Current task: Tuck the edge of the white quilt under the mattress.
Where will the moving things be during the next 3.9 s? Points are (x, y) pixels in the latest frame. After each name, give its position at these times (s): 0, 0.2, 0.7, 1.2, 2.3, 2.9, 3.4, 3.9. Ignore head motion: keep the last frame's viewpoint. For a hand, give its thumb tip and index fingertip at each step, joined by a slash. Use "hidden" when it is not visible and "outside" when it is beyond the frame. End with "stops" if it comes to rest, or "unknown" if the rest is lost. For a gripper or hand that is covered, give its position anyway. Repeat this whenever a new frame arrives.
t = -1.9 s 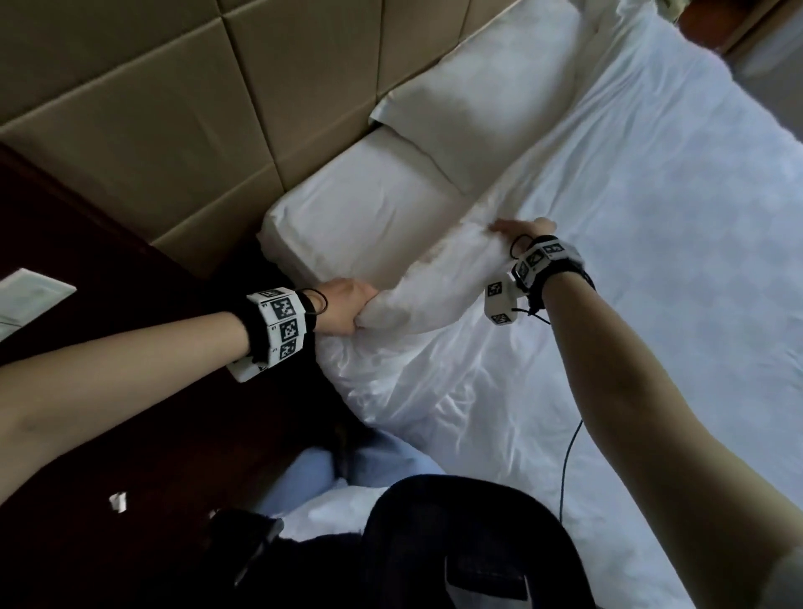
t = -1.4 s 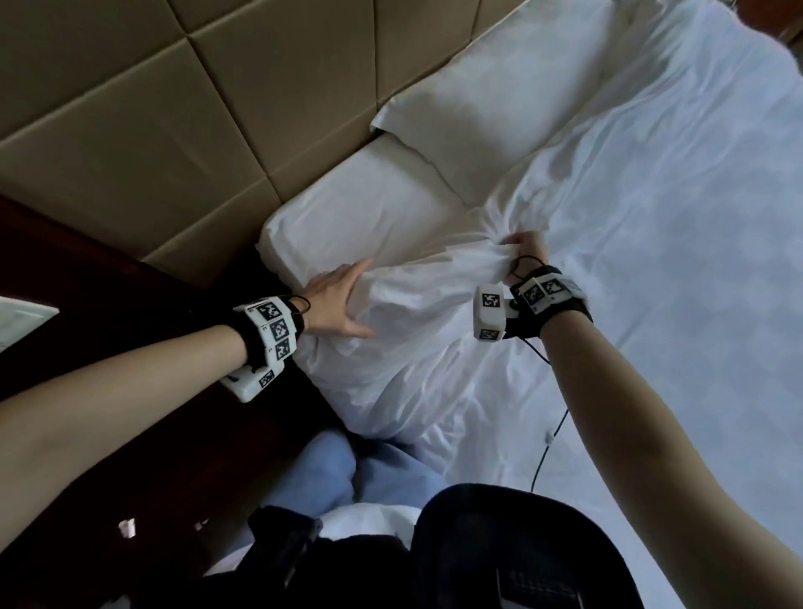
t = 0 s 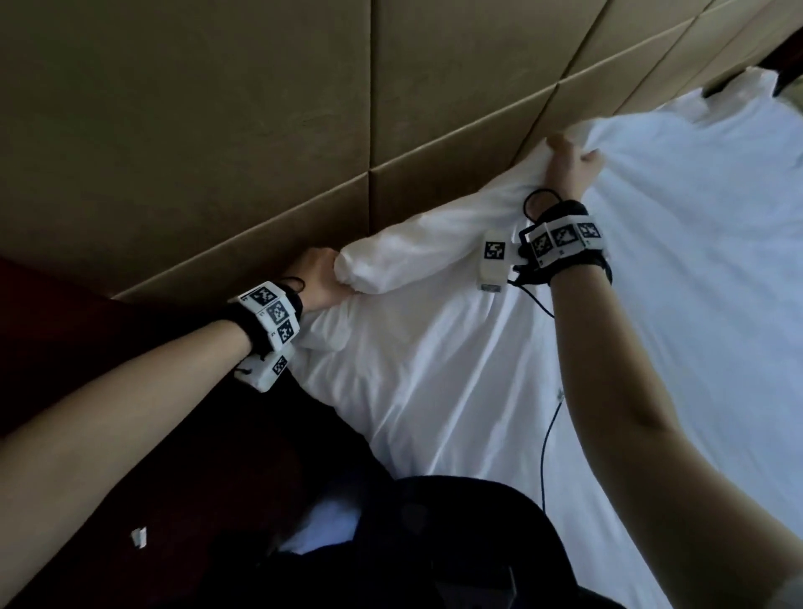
white quilt: (640, 314) (595, 308) (582, 295) (699, 309) (707, 270) (709, 242) (704, 255) (677, 294)
left hand: (361, 283)/(346, 287) (325, 299)/(317, 302) (315, 307)/(310, 307) (436, 255)/(440, 252) (554, 213)/(535, 172) (545, 161)/(541, 162) (527, 200)/(518, 217) (462, 244)/(474, 226)
right hand: (544, 134)/(566, 147) (483, 188)/(494, 192) (418, 268)/(427, 260) (540, 273)/(531, 269) (660, 186)/(658, 193) (684, 124)/(676, 126) (614, 178)/(615, 172) (599, 267)/(594, 252)

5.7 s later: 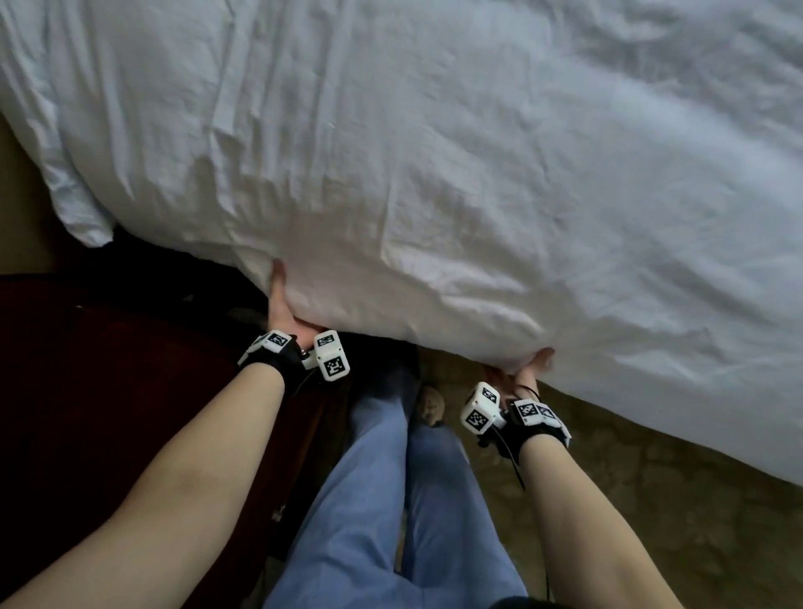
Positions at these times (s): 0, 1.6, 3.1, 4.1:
white quilt: (464, 176) (474, 155) (644, 287) (768, 311)
left hand: (280, 256)/(325, 266) (277, 302)/(262, 283) (619, 426)/(603, 425) outside
right hand: (547, 343)/(499, 361) (480, 410)/(479, 418) outside/(792, 518) outside

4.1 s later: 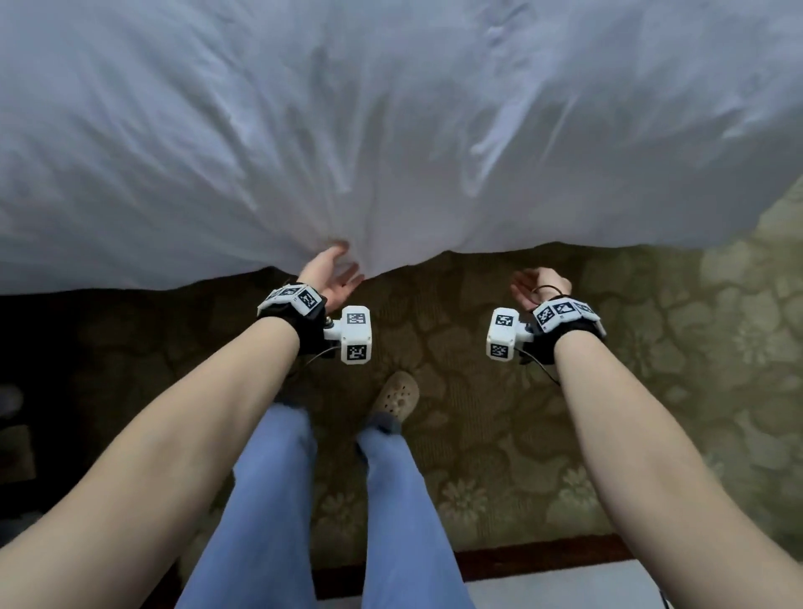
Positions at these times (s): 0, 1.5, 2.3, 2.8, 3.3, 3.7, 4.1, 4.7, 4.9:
white quilt: (389, 126) (486, 129) (522, 118) outside outside outside outside outside outside
left hand: (351, 248)/(348, 249) (621, 197)/(627, 215) outside/(781, 246) (784, 280)/(783, 278) outside outside outside outside outside
right hand: (527, 275)/(522, 273) outside outside outside outside outside outside outside outside

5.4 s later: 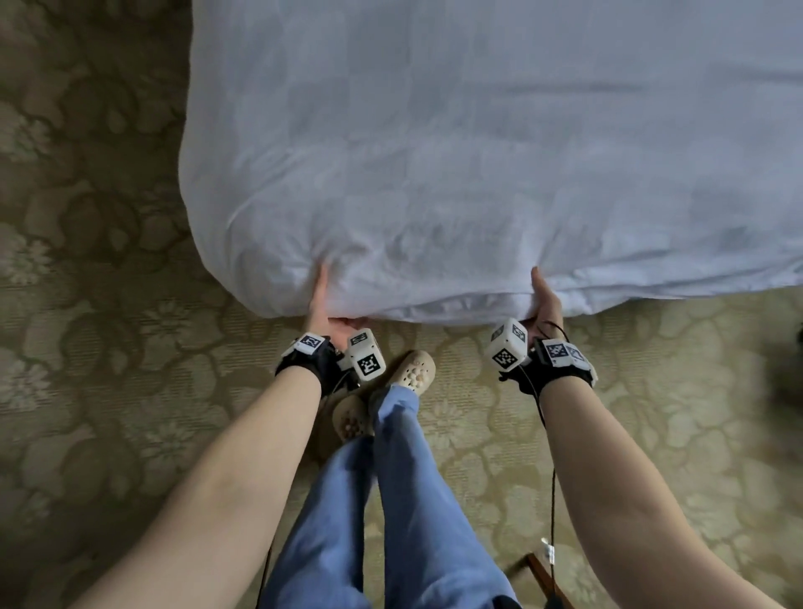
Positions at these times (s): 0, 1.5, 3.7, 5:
white quilt: (477, 151) (482, 167) (456, 151) (456, 151)
left hand: (331, 259)/(362, 295) (371, 340)/(373, 340) (334, 327)/(349, 326) outside/(784, 287)
right hand: (529, 269)/(494, 286) (535, 354)/(537, 356) (470, 315)/(466, 312) outside

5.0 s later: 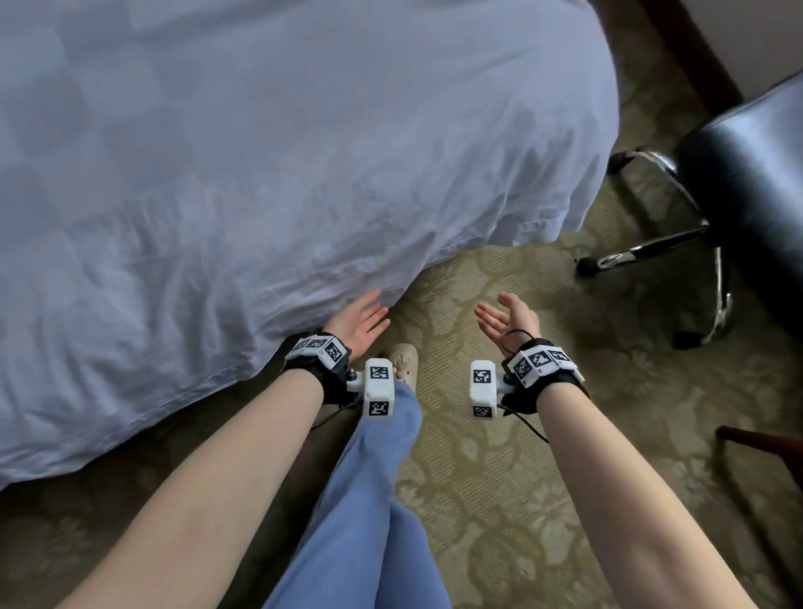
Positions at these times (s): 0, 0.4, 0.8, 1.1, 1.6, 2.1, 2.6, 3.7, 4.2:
white quilt: (276, 176) (316, 162) (340, 156) (384, 175) (403, 180) (418, 153) (469, 137) (504, 141) (494, 16)
left hand: (381, 292)/(377, 296) (417, 255)/(414, 265) (424, 246)/(425, 267) (481, 281)/(473, 289) (492, 295)/(481, 306) (535, 206)/(526, 213) (538, 195)/(550, 206) (583, 239)/(564, 254) (587, 190)/(580, 201)
right hand: (496, 297)/(494, 299) (552, 205)/(537, 234) (578, 219)/(587, 230) (624, 229)/(636, 231) (580, 250)/(591, 244) (621, 81)/(616, 108) (617, 98)/(590, 128) (633, 185)/(626, 179) (660, 118)/(646, 111)

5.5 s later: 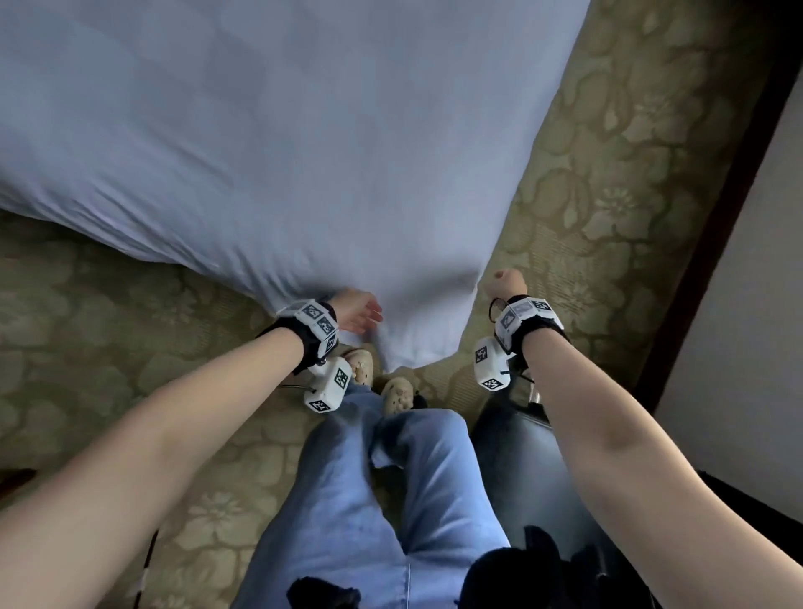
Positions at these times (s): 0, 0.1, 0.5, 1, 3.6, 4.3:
left hand: (376, 304)/(383, 314) (378, 278)/(386, 287) (457, 165)/(469, 172) (590, 85)/(604, 84) outside outside
right hand: (490, 287)/(495, 286) (505, 267)/(508, 263) (583, 175)/(573, 186) (687, 80)/(675, 94) outside outside

